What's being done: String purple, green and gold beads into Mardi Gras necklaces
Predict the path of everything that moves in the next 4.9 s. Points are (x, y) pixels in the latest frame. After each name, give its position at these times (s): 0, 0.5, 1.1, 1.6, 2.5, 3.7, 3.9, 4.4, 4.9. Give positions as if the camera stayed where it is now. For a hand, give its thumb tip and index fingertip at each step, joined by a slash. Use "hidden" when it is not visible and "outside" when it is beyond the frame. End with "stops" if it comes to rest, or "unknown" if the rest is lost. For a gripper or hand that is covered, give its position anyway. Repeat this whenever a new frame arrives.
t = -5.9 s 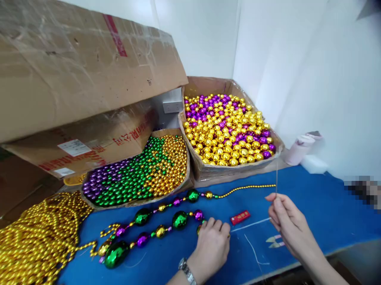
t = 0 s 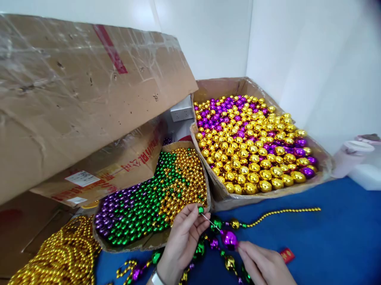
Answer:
purple, green and gold bead necklace: (204, 252) (204, 256) (209, 243) (222, 241) (260, 238) (240, 253) (238, 253) (234, 259) (233, 263)
large purple bead: (229, 240) (276, 241) (266, 245) (258, 247) (244, 245) (244, 245) (244, 245) (244, 245) hidden
small green bead: (201, 210) (266, 230) hidden hidden hidden hidden hidden hidden hidden
long beading needle: (212, 223) (273, 238) (336, 222) outside hidden outside stops
left hand: (199, 209)/(199, 208) (266, 231)/(267, 226) (270, 237)/(273, 246) (263, 236)/(263, 246) (263, 194)/(265, 203) (249, 213)/(247, 220) (252, 225)/(250, 234) (251, 215)/(251, 223) (267, 236)/(260, 246)
right hand: (244, 254)/(237, 259) (287, 253)/(282, 255) (280, 228)/(276, 230) outside unknown

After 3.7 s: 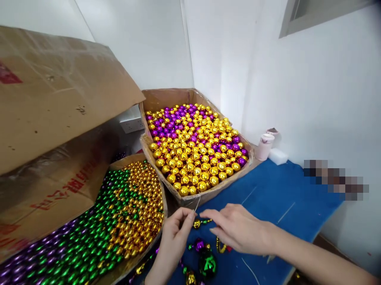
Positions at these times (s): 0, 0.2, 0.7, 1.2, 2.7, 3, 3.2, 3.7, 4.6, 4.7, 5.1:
purple, green and gold bead necklace: (188, 257) (188, 258) (183, 267) (182, 270) (160, 280) outside (161, 274) (158, 274) (159, 269) (159, 269) (156, 271)
large purple bead: (199, 245) (199, 245) (199, 245) hidden hidden hidden hidden hidden (194, 254) (195, 253) (199, 249)
left hand: (195, 214)/(196, 221) (198, 225)/(199, 234) (198, 215)/(200, 223) (210, 230)/(207, 241) (221, 245)/(222, 258) (238, 263)/(240, 264) (218, 239)/(221, 251) (205, 237)/(208, 231) (202, 234)/(204, 226) (203, 237)/(206, 228) (200, 250)/(214, 237)
right hand: (216, 228)/(203, 215) (203, 227)/(203, 224) (207, 225)/(191, 211) (204, 222)/(194, 215) (171, 108)/(185, 127) outside (169, 240)/(175, 229) (215, 249)/(217, 257) (214, 256)/(216, 261) (212, 262)/(213, 264) (202, 247)/(198, 258)

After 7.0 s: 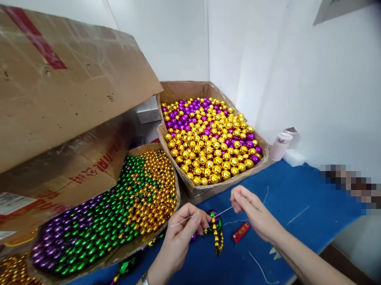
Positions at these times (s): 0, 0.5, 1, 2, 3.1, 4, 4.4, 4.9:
purple, green and gold bead necklace: (190, 237) (182, 245) outside (205, 256) (194, 247) (178, 254) (176, 248) (175, 249)
large green bead: hidden (191, 221) (148, 228) hidden (211, 219) (181, 228) stops
large purple bead: (214, 217) (197, 200) (142, 193) hidden (203, 222) (198, 238) stops
small green bead: (213, 214) (194, 203) (143, 174) hidden hidden (194, 247) hidden hidden
left hand: (201, 215)/(204, 226) (189, 173)/(192, 184) (72, 158)/(80, 176) (214, 207)/(217, 216) (200, 219)/(200, 230) (187, 237)/(190, 246) (189, 240)/(190, 238) (185, 242)/(187, 251)
right hand: (235, 194)/(234, 204) (217, 186)/(230, 194) (167, 156)/(204, 158) (215, 220)/(216, 233) unknown

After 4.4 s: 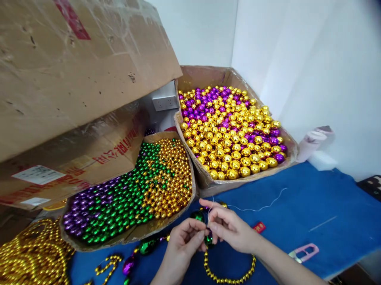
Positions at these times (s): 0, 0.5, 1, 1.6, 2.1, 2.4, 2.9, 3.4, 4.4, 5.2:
purple, green and gold bead necklace: (193, 237) (193, 239) (193, 239) (199, 236) (203, 236) (206, 236) (204, 235) (200, 237) (205, 232) (215, 230)
large green bead: (198, 218) (198, 218) (198, 218) (198, 218) (224, 210) (227, 209) (233, 207) stops
large purple bead: (214, 231) (214, 230) (217, 225) (220, 218) (217, 226) (219, 228) hidden hidden (222, 215) (244, 216)
left hand: (206, 231)/(206, 230) (203, 233)/(204, 242) (210, 237)/(212, 237) (190, 222)/(190, 233) (199, 217)/(206, 220) (214, 225)/(215, 234) (205, 220)/(210, 226) (207, 226)/(210, 235) (197, 218)/(198, 228) (235, 224)/(240, 226)
right hand: (211, 225)/(212, 231) (210, 220)/(211, 227) (212, 224)/(212, 231) (235, 204)/(237, 216) (233, 221)/(230, 225) (208, 212)/(205, 212) (215, 226)/(212, 230) (205, 230)/(206, 238) (243, 209)/(246, 220) (241, 227)/(248, 243)

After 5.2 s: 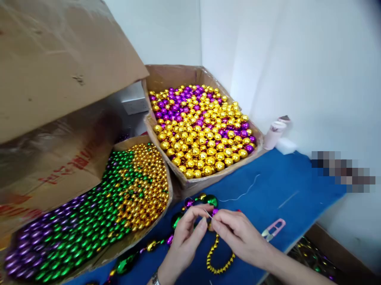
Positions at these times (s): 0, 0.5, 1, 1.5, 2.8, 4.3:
purple, green and gold bead necklace: (188, 234) (206, 224) (208, 220) (202, 221) stops
pink thread snips: (273, 230) (273, 230) (273, 230) (270, 229) (247, 225) hidden
red lighter: (236, 217) (236, 217) (236, 217) (236, 217) (236, 217) (251, 214)
left hand: (207, 222)/(211, 224) (232, 228)/(239, 221) (231, 217)/(238, 214) (230, 220)/(236, 205) (234, 232)/(246, 213) (231, 226)/(234, 200)
right hand: (212, 224)/(219, 239) (248, 186)/(250, 199) (261, 203)/(256, 203) (277, 230)/(266, 224) (246, 225)/(243, 234) (250, 219)/(247, 220)

